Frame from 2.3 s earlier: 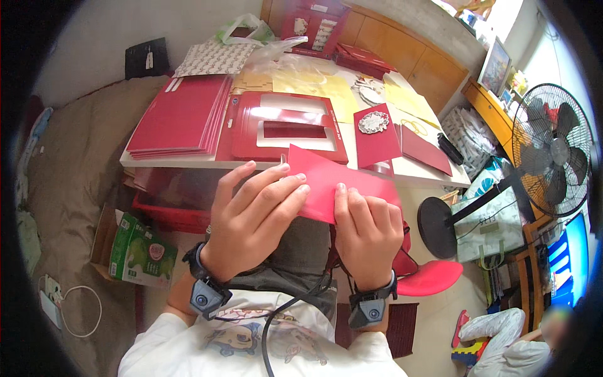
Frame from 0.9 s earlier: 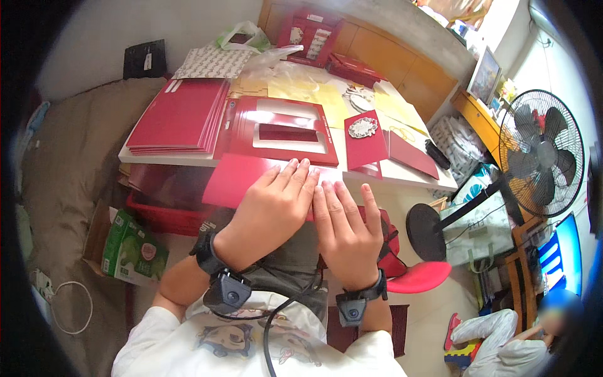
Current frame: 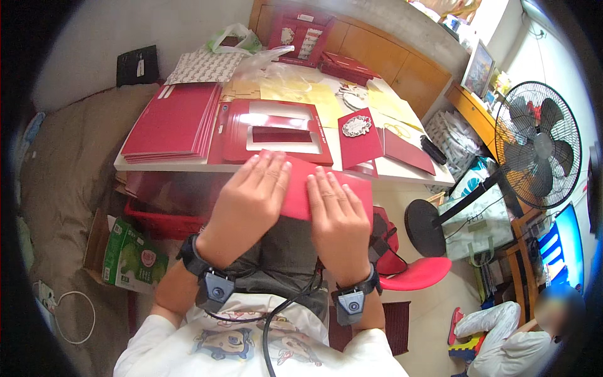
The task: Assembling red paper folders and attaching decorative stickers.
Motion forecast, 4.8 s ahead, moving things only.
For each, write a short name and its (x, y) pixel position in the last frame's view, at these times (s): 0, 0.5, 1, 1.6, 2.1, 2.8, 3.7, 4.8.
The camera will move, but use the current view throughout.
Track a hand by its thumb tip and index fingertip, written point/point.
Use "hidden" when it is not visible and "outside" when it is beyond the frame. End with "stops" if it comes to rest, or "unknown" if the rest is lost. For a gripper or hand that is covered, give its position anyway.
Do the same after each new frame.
red folded card: (303, 188) (326, 183) (296, 152) (270, 217) (302, 209) (214, 188) stops
left hand: (270, 191)/(281, 162) (270, 191)/(283, 168) (285, 221)/(289, 199) (253, 194)/(250, 176) (276, 238)/(268, 191) (219, 214)/(211, 201) (212, 216)/(203, 206) (212, 212)/(205, 201)
right hand: (318, 204)/(318, 178) (334, 200)/(345, 174) (283, 220)/(321, 172) (337, 243)/(329, 223) (317, 225)/(351, 184) (268, 100)/(266, 95) (256, 93)/(251, 91) (257, 91)/(256, 90)

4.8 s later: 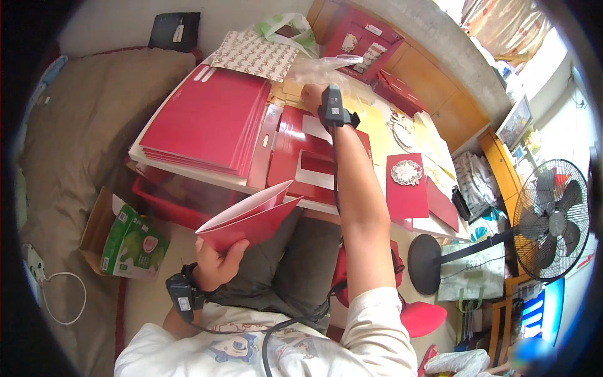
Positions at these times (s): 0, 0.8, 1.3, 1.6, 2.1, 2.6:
red folded card: (250, 221) (314, 228) (322, 240) (324, 241) (326, 244) (326, 246)
small square adhesive pad: hidden (324, 230) (336, 244) (335, 241) (340, 243) (337, 246)
left hand: (245, 243)/(239, 231) (302, 260)/(294, 218) (310, 272)/(303, 229) (311, 273)/(305, 228) (314, 275)/(310, 232) (313, 279)/(309, 237)
right hand: (307, 97)/(306, 95) (318, 233)/(333, 229) (334, 245)/(345, 243) (334, 243)/(343, 241) (335, 244)/(348, 244) (337, 250)/(344, 246)

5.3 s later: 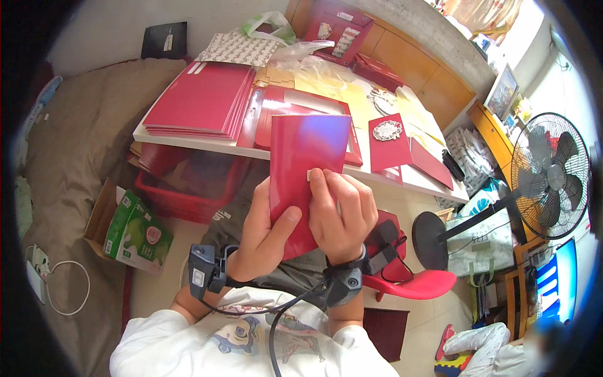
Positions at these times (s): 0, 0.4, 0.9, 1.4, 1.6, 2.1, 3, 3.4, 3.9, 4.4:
red folded card: hidden (303, 184) (319, 191) (315, 188) (313, 188) (314, 188) (271, 145) (224, 123) (226, 116) (232, 116)
small square adhesive pad: (311, 174) (311, 176) (315, 182) (320, 190) (318, 192) (319, 195) (274, 152) (226, 133) (230, 125) (236, 124)
right hand: (314, 186)/(313, 172) (309, 204)/(310, 181) (316, 212)/(320, 190) (317, 200)/(325, 184) (318, 200)/(322, 185) (322, 202)/(322, 189) (425, 119)/(425, 119) (403, 104)/(401, 104) (398, 94)/(395, 97) (387, 118)/(387, 113)

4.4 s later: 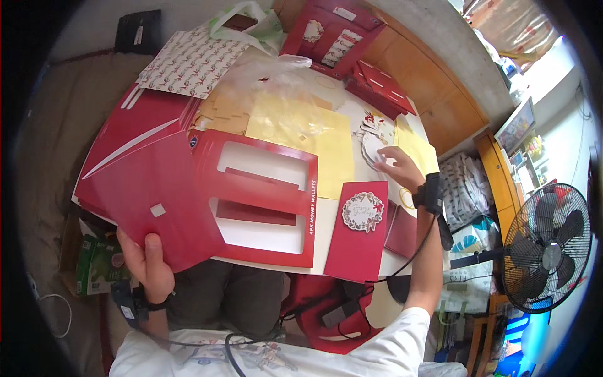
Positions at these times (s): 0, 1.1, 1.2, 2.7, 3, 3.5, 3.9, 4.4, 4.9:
red folded card: (151, 198) (172, 194) (177, 198) (250, 351) (249, 357) (245, 358) (255, 356) (253, 349) (260, 347)
small square adhesive pad: (157, 210) (178, 180) (183, 183) (253, 355) (253, 361) (250, 362) (260, 360) (258, 354) (263, 352)
ornate die-cut decorative sticker: (375, 151) (384, 188) (374, 206) outside outside outside outside outside outside
left hand: (146, 237)/(131, 206) (163, 223)/(171, 196) (168, 225)/(189, 201) outside/(253, 370) outside/(255, 375) outside outside (236, 376)/(249, 376) (238, 373)/(253, 373)
right hand: (377, 165)/(379, 153) (405, 209)/(415, 208) (392, 234)/(404, 235) outside outside outside outside outside outside

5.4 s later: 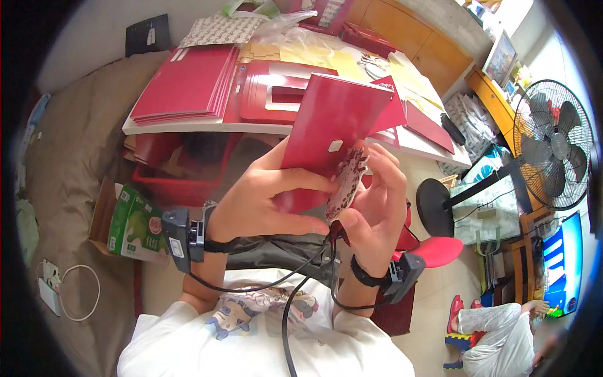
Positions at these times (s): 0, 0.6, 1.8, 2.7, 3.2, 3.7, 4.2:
red folded card: (330, 139) (330, 141) (335, 142) (317, 143) (287, 129) (262, 123) (256, 114)
small square adhesive pad: (335, 146) (337, 147) (339, 153) (319, 153) (287, 134) (258, 118) (261, 114)
ornate die-cut decorative sticker: (347, 184) (346, 182) (355, 190) (355, 202) (360, 197) (338, 209) (313, 209)
white die-cut paper piece: hidden hidden (347, 193) (345, 189) (326, 167) (304, 162) (284, 155)
left hand: (318, 225)/(332, 186) (322, 229)/(331, 189) (317, 213)/(333, 191) (306, 206)/(315, 191) (283, 180)/(283, 168) (260, 163)/(257, 157) (285, 163)/(271, 146)
right hand: (331, 215)/(370, 150) (328, 211)/(365, 150) (339, 214)/(381, 154) (343, 226)/(383, 161) (361, 231)/(384, 160) (331, 239)/(334, 180) (307, 236)/(307, 175)

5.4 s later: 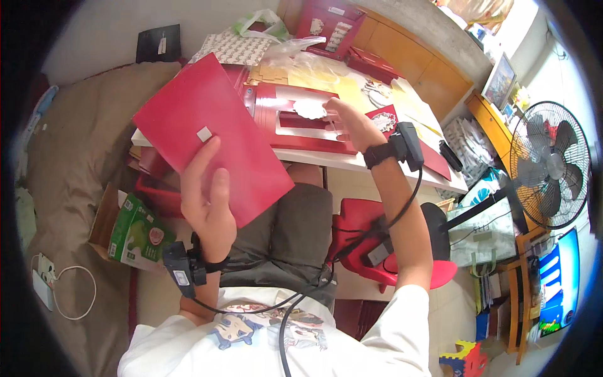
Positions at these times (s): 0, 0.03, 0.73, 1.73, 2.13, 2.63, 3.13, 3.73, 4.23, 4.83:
red folded card: (213, 139) (211, 140) (287, 131) (301, 150) (301, 157) (304, 159) (314, 161) (319, 163) (322, 170) (323, 178)
small square adhesive pad: (204, 134) (203, 134) (293, 126) (309, 158) (310, 166) (312, 170) (320, 170) (325, 172) (324, 181) (324, 192)
ornate die-cut decorative sticker: hidden hidden (342, 175) (335, 197) (331, 201) (334, 207) (335, 203) (341, 199) (336, 213) (338, 214)
white die-cut paper piece: (310, 107) (309, 107) hidden hidden hidden hidden (309, 120) stops
left hand: (218, 172)/(213, 141) (218, 172)/(213, 141) (322, 205)/(302, 152) (313, 230)/(319, 201) (310, 234)/(316, 210) (311, 241)/(318, 212) (312, 232)/(320, 208) (316, 242)/(324, 215) (311, 255)/(321, 224) (310, 254)/(323, 228)
right hand: (330, 102)/(322, 107) (328, 103)/(322, 107) (355, 186)/(354, 129) (316, 224)/(351, 158) (316, 228)/(347, 165) (319, 236)/(348, 171) (316, 228)/(352, 164) (317, 230)/(351, 166) (316, 243)/(348, 175) (316, 248)/(353, 175)

